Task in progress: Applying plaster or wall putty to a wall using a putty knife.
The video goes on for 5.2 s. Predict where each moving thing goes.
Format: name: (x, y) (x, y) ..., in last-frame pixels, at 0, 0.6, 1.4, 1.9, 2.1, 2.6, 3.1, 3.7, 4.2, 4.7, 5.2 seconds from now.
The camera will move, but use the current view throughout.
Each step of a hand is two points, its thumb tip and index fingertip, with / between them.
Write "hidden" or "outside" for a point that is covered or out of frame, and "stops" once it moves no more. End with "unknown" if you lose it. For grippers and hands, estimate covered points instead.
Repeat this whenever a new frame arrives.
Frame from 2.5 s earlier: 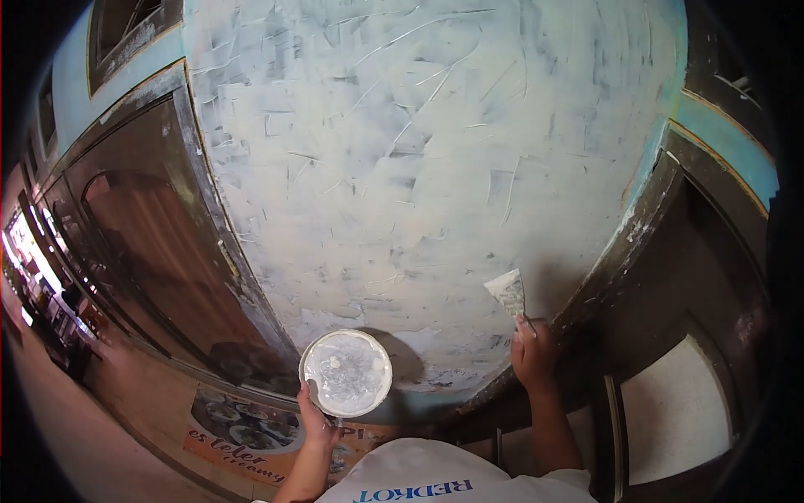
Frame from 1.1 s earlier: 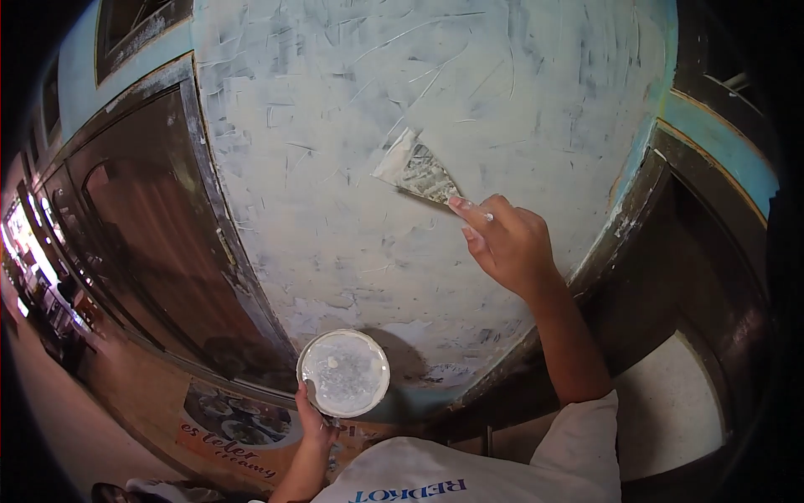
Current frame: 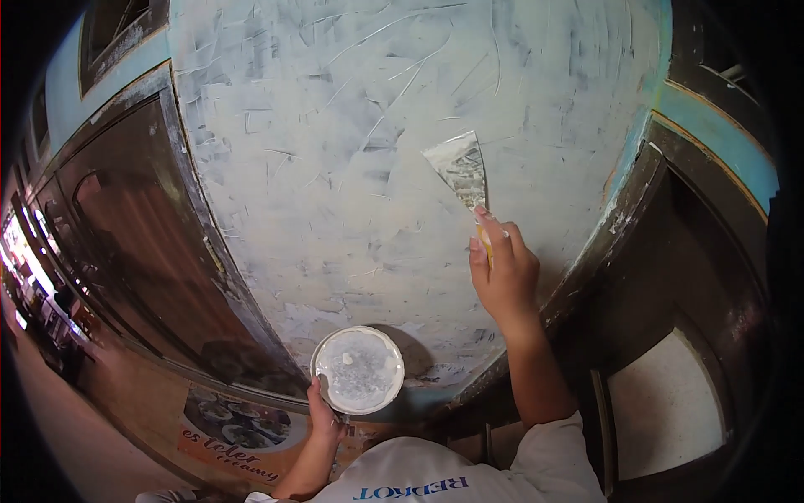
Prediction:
round white putty tub: (357, 370) (365, 368) (381, 369) (371, 369) (366, 369) (374, 364) (366, 369) (376, 372) (377, 378) (386, 376) (400, 373)
putty knife with yellow handle: (474, 195) (545, 254) (549, 259) (472, 127) (451, 116) (437, 119) (490, 152) (534, 151) (525, 246) (544, 262) (535, 265)
left hand: (312, 376)/(334, 363) (320, 371)/(341, 361) (336, 368)/(359, 358) unknown
right hand: (476, 244)/(480, 212) (526, 289)/(544, 265) (529, 298)/(549, 275) (491, 204)/(491, 148) (477, 184)/(467, 135) (469, 188)/(457, 135) (509, 211)/(504, 169) (527, 208)/(545, 169) (510, 288)/(527, 265) (529, 293)/(548, 271) (514, 297)/(533, 275)

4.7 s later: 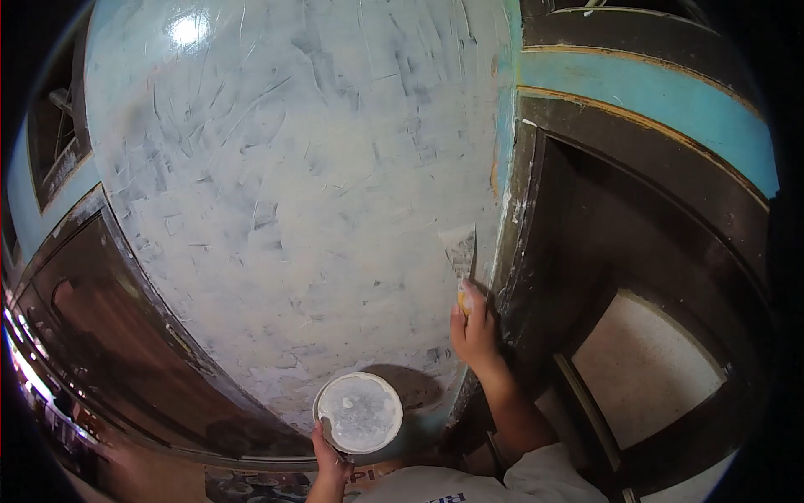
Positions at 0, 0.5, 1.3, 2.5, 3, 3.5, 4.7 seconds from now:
round white putty tub: (358, 412) (370, 407) (367, 408) (338, 415) stops
putty knife with yellow handle: (462, 270) (459, 275) (464, 352) (417, 346) (402, 319) (398, 315) (396, 340)
left hand: (316, 420)/(339, 408) (325, 413)/(348, 401) (327, 413)/(347, 404) (297, 422)/(317, 409) unknown
right hand: (458, 303)/(468, 278) (449, 311)/(459, 285) (454, 376)/(464, 359) (422, 375)/(434, 354) (405, 349)/(412, 336) (395, 341)/(396, 346) (395, 363)/(395, 359)

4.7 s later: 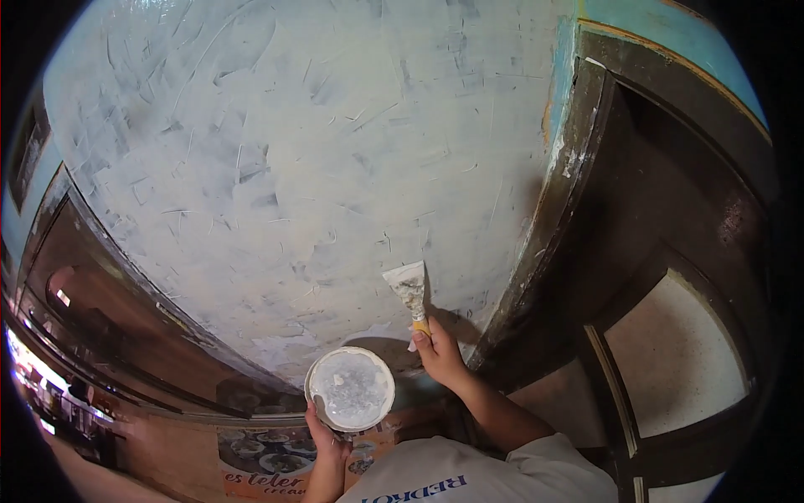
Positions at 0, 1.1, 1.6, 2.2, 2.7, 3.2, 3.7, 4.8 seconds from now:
round white putty tub: (350, 389) (367, 387) (368, 381) (355, 379) (345, 380) (350, 383) (345, 388) (351, 380)
putty knife with yellow handle: (415, 302) (413, 265) (404, 286) (404, 283) (409, 286) (442, 287) (414, 258) (414, 276)
left hand: (308, 401)/(328, 383) (324, 399)/(344, 381) (324, 393)/(344, 376) (311, 392)/(333, 376) (300, 393)/(321, 376) (304, 394)/(327, 377) (300, 399)/(321, 382) (305, 391)/(328, 375)
right hand: (414, 329)/(412, 323) (413, 302)/(415, 299) (406, 316)/(411, 312) (406, 318)/(412, 312) (417, 315)/(422, 309) (447, 313)/(444, 304) (416, 292)/(433, 275) (420, 305)/(433, 287)

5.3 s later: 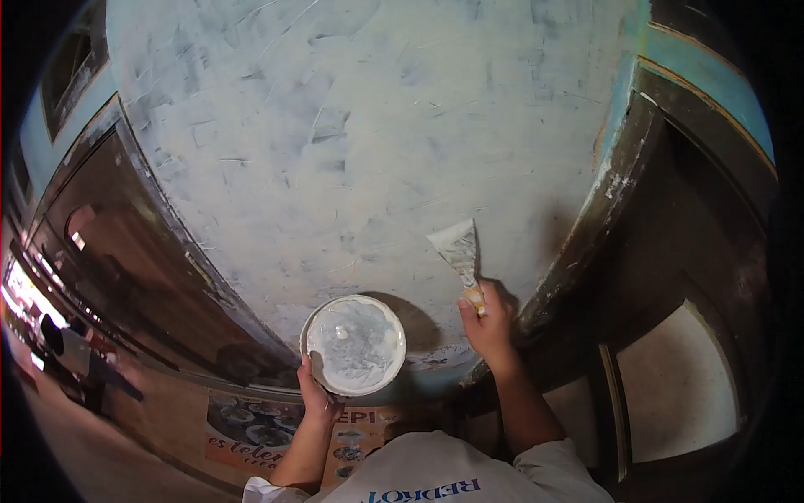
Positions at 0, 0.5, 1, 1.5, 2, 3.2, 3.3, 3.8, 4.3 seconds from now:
round white putty tub: (353, 345) (340, 332) (355, 341) (362, 344) (358, 350) (369, 356) (369, 356) (369, 356) (360, 355)
putty knife with yellow handle: (465, 268) (387, 334) (387, 329) (409, 283) (413, 241) (478, 258) (477, 257) (478, 287) (472, 291)
left hand: (301, 355)/(327, 338) (303, 365)/(306, 335) (308, 365)/(319, 346) (310, 357)/(333, 340) (307, 356)/(329, 341) (319, 350)/(346, 341) (319, 349)/(344, 341) (320, 349)/(343, 341) (312, 349)/(338, 341)
right hand: (461, 299)/(473, 285) (421, 355)/(416, 329) (406, 355)/(409, 332) (433, 305)/(437, 281) (446, 269)/(442, 245) (476, 287)/(490, 272) (472, 287)/(488, 272) (473, 309)/(490, 298) (471, 315)/(483, 303)

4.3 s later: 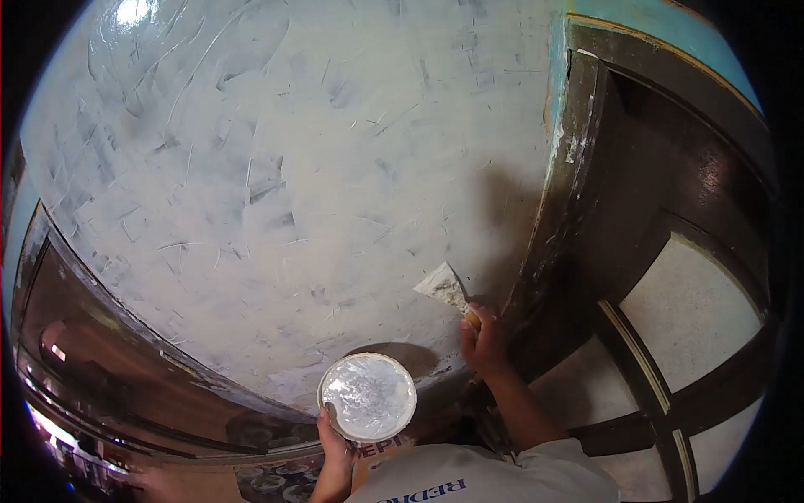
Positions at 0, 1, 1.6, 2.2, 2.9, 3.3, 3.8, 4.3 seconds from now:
round white putty tub: (367, 396) (369, 406) (376, 410) (380, 410) (384, 410) (360, 406) (307, 397) (324, 402)
putty knife with yellow handle: (455, 297) (470, 307) (508, 303) (469, 294) (485, 292) (474, 317) (371, 368) (376, 407)
right hand: (462, 320)/(470, 305) (473, 338)/(480, 323) (500, 333)/(504, 320) (465, 315)/(478, 305) (479, 317)/(492, 305) (479, 344)/(484, 330) (420, 351)/(394, 348) (420, 392)/(393, 390)

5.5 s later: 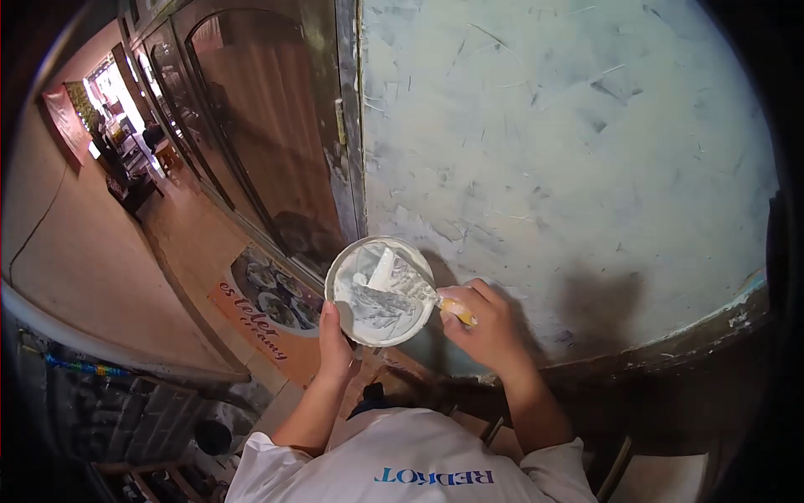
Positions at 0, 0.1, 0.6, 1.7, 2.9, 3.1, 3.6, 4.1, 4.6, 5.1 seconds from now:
round white putty tub: (379, 290) (373, 285) (366, 286) (359, 275) (359, 280) (362, 281) (356, 287) stops
putty knife with yellow handle: (421, 290) (419, 293) (401, 286) (430, 238) (409, 234) (415, 231) (418, 239) (397, 246) (404, 229) (429, 245)
left hand: (325, 302)/(346, 287) (322, 299)/(339, 282) (316, 289)/(336, 278) (314, 273)/(336, 269) (317, 275)/(338, 272) (319, 274)/(341, 270) (313, 281)/(335, 279) stops
right hand: (452, 317)/(447, 297) (451, 314)/(445, 291) (418, 303)/(421, 284) (445, 268)/(444, 249) (430, 267)/(427, 249) (435, 263)/(431, 244) (435, 270)/(435, 250) (417, 274)/(416, 254) (424, 260)/(420, 243) (450, 276)/(452, 260)

